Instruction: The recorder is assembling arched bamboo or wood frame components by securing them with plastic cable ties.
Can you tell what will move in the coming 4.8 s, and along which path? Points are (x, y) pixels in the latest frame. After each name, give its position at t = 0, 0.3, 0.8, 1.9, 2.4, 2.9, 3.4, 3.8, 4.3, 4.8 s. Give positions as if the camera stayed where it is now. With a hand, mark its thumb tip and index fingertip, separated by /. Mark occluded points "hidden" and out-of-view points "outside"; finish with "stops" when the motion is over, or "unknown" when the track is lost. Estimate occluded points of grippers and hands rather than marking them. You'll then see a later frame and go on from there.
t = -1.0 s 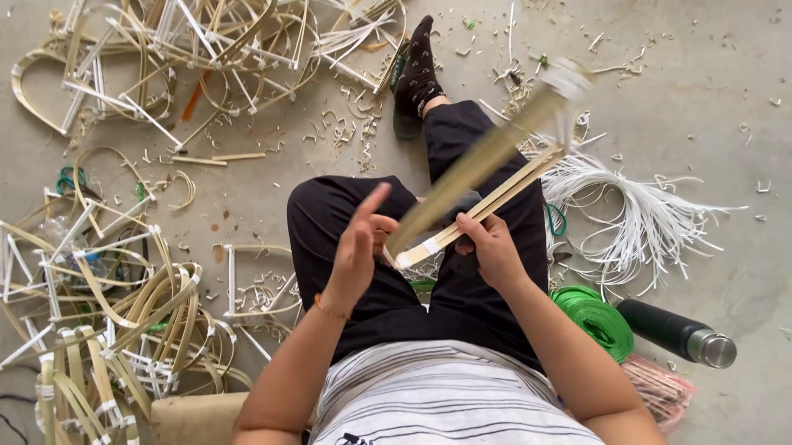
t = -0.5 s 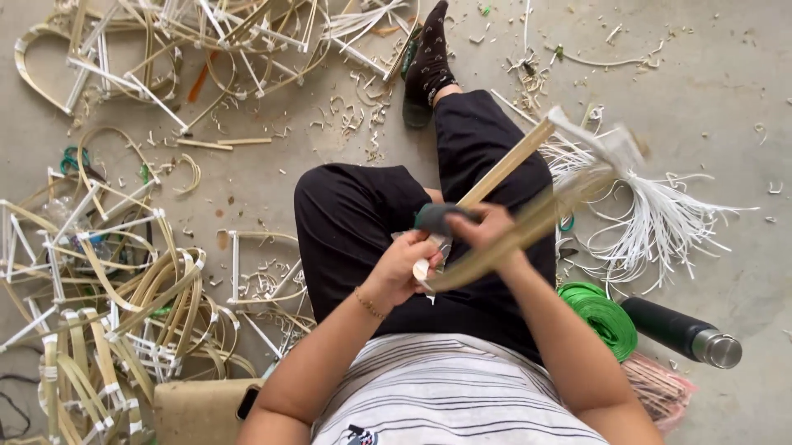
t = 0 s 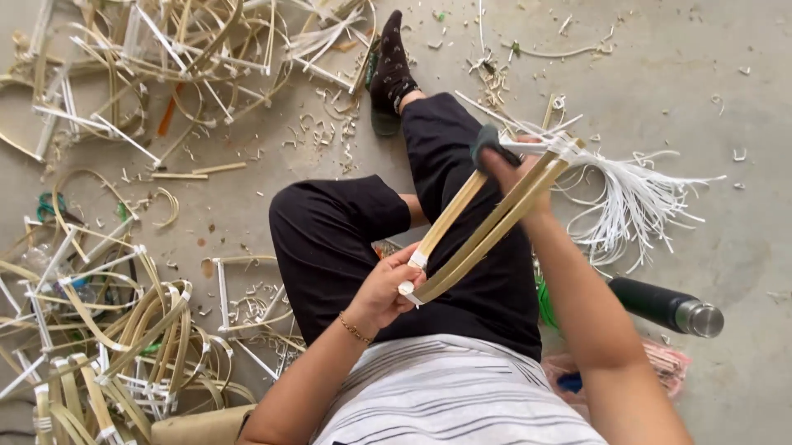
arched bamboo frame with white crossbar: (493, 219) (454, 184) (339, 150) hidden hidden hidden hidden hidden hidden hidden
arched bamboo frame with white crossbar: (254, 294) (254, 294) (254, 294) (263, 303) (265, 246) (362, 268) (429, 265) (433, 244) (451, 208) (454, 210)
scissors with gray cloth-wrapped handles: (493, 148) (545, 217) (584, 334) stops
left hand: (419, 270)/(433, 243) (400, 240)/(401, 221) (322, 194)/(308, 181) (332, 296)/(320, 296) (264, 248)/(273, 252) (307, 266)/(336, 251) (365, 267)/(388, 258) (379, 268)/(382, 228) (367, 264)/(382, 238) (374, 265)/(384, 253)
right hand: (474, 169)/(493, 157) (536, 242)/(536, 242) (582, 268)/(602, 258) (496, 218)/(499, 234) (491, 224)/(491, 224) (435, 220)/(430, 188) (492, 241)/(491, 222) (513, 224)/(509, 207) (541, 182)/(529, 169) (535, 179)/(520, 171)

